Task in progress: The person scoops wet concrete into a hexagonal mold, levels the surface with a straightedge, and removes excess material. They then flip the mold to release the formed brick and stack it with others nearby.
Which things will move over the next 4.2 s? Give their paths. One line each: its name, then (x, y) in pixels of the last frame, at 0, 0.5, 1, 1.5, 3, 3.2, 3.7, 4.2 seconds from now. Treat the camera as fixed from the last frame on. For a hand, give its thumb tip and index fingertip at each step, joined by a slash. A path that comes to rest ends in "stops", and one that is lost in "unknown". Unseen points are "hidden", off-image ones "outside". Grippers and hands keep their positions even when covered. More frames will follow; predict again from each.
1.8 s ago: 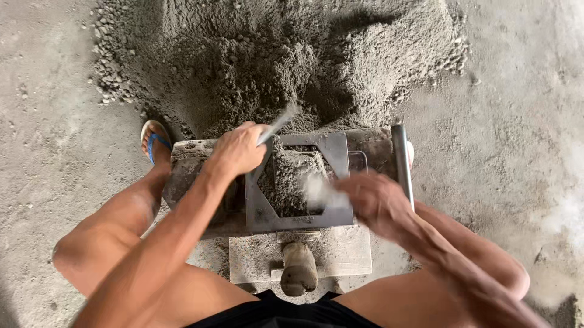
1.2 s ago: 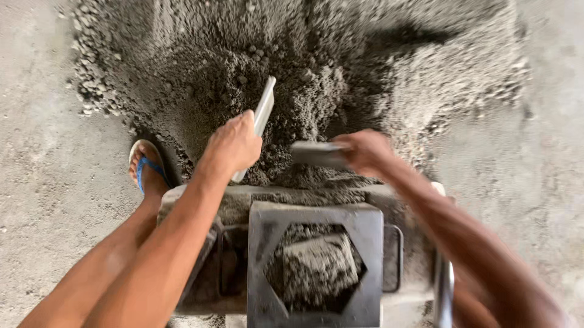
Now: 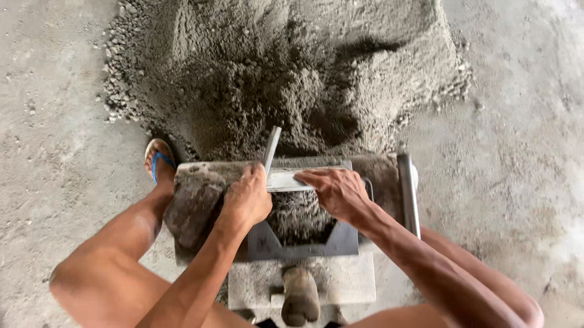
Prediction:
metal scraper plate: (272, 150) (283, 187) (315, 192) (280, 176) (292, 108) (282, 122) stops
metal scraper plate: (292, 180) (317, 191) (307, 230) (336, 177) (318, 104) (324, 116) stops
left hand: (263, 193)/(257, 172) (289, 231)/(279, 209) (283, 195)/(303, 182) (284, 223)/(272, 196) (281, 125)/(275, 120) (249, 146)/(240, 155) (234, 187)/(229, 183) (192, 186)/(195, 175)
right hand: (314, 178)/(299, 179) (335, 222)/(328, 195) (341, 221)/(328, 214) (351, 214)/(340, 189) (332, 130)/(335, 120) (370, 163)/(370, 143) (374, 202)/(371, 200) (240, 216)/(218, 178)

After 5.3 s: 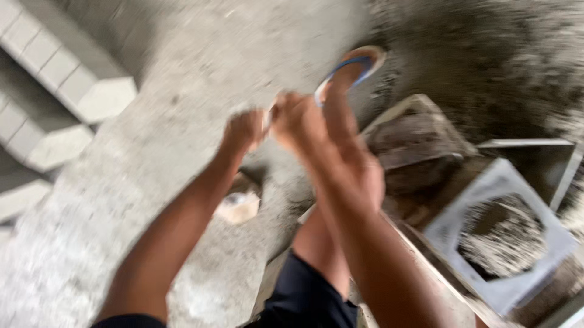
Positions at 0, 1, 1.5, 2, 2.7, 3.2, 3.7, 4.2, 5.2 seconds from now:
steel pipe: (533, 311) (533, 311) (518, 308) outside (576, 294) outside (484, 285) (502, 287) (541, 300)
light wooden hexagonal press block: (237, 199) outside outside (548, 262) (526, 253) (534, 252) (547, 254) (537, 257) (531, 258)
left hand: (266, 130)/(262, 125) outside outside (544, 297)/(559, 253) (483, 234)/(502, 209) (481, 232)/(505, 211) (488, 235)/(513, 215) (488, 233)/(510, 214) (512, 269)/(534, 240)
right hand: (277, 127)/(275, 125) outside outside outside outside outside (548, 283)/(510, 291) (545, 291)/(508, 295) outside

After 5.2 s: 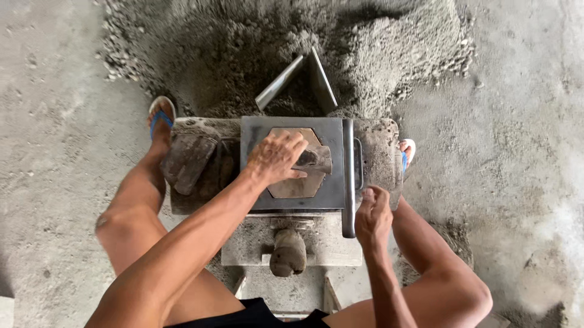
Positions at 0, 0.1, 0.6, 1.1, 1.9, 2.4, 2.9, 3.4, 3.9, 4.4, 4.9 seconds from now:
light wooden hexagonal press block: (297, 162) (299, 160) (37, 191) (153, 295) hidden hidden hidden hidden hidden hidden hidden
rectangular steel trowel: hidden hidden hidden hidden hidden hidden (477, 322) (401, 295) (419, 288) (540, 269) (346, 181)
left hand: (307, 174)/(298, 146) (312, 171)/(299, 144) (76, 198)/(32, 167) (160, 288)/(143, 277) (232, 138)/(229, 129) (331, 145)/(328, 118) (530, 270)/(531, 274) (533, 306)/(534, 309) (533, 291)/(536, 289) (493, 206)/(500, 194) (275, 154)/(275, 132)
right hand: (370, 187)/(369, 187) (364, 177)/(359, 169) (68, 187)/(39, 159) (101, 280)/(90, 275) (302, 157)/(306, 144) (418, 170)/(408, 155) (468, 296)/(469, 301) (397, 291)/(395, 298) (419, 288)/(415, 293) (518, 271)/(527, 277) (343, 197)/(357, 188)

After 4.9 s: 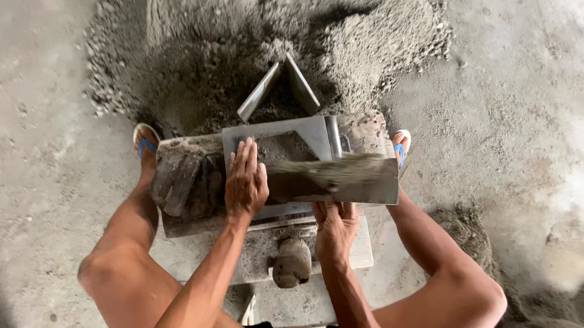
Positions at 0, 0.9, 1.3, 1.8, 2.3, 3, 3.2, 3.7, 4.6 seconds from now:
rectangular steel trowel: (333, 181) (313, 154) (278, 150) (301, 132) (286, 178) (305, 127) (334, 159) (255, 169) (319, 185)
left hand: (258, 165)/(255, 144) (183, 178)/(189, 152) (204, 171)/(209, 146) (234, 164)/(233, 141) (179, 179)/(180, 150) (240, 161)/(238, 138) (237, 163)/(236, 139) (194, 176)/(201, 149) (257, 183)/(254, 183)
right hand: (333, 198)/(345, 187) (323, 151)/(315, 138) (276, 154)/(282, 127) (309, 129)/(312, 126) (299, 182)/(303, 182) (329, 129)/(343, 132) (327, 156)/(347, 170) (256, 172)/(272, 166) (317, 187)/(331, 186)

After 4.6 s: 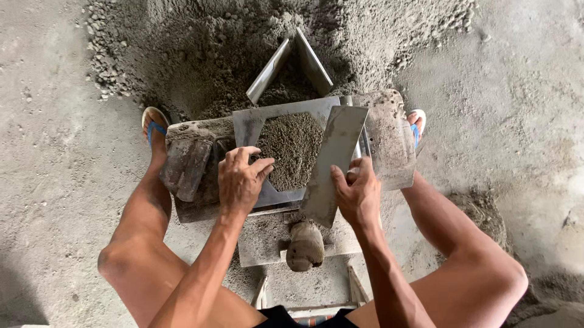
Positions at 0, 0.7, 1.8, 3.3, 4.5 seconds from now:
steel pipe: (363, 146) (363, 146) (363, 146) (370, 154) (319, 186)
rectangular steel trowel: (334, 166) (448, 183) hidden (524, 239) hidden
dark hexagonal press lid with handle: (187, 168) (187, 168) (187, 168) (299, 160) (295, 162)
left hand: (271, 164)/(268, 164) (466, 124)/(479, 108) (324, 147)/(326, 134) (327, 164)/(311, 149) (302, 199)/(272, 138)
right hand: (333, 168)/(347, 167) (469, 187)/(476, 190) (350, 161)/(340, 143) (378, 172)/(374, 172) (306, 163)/(314, 159)

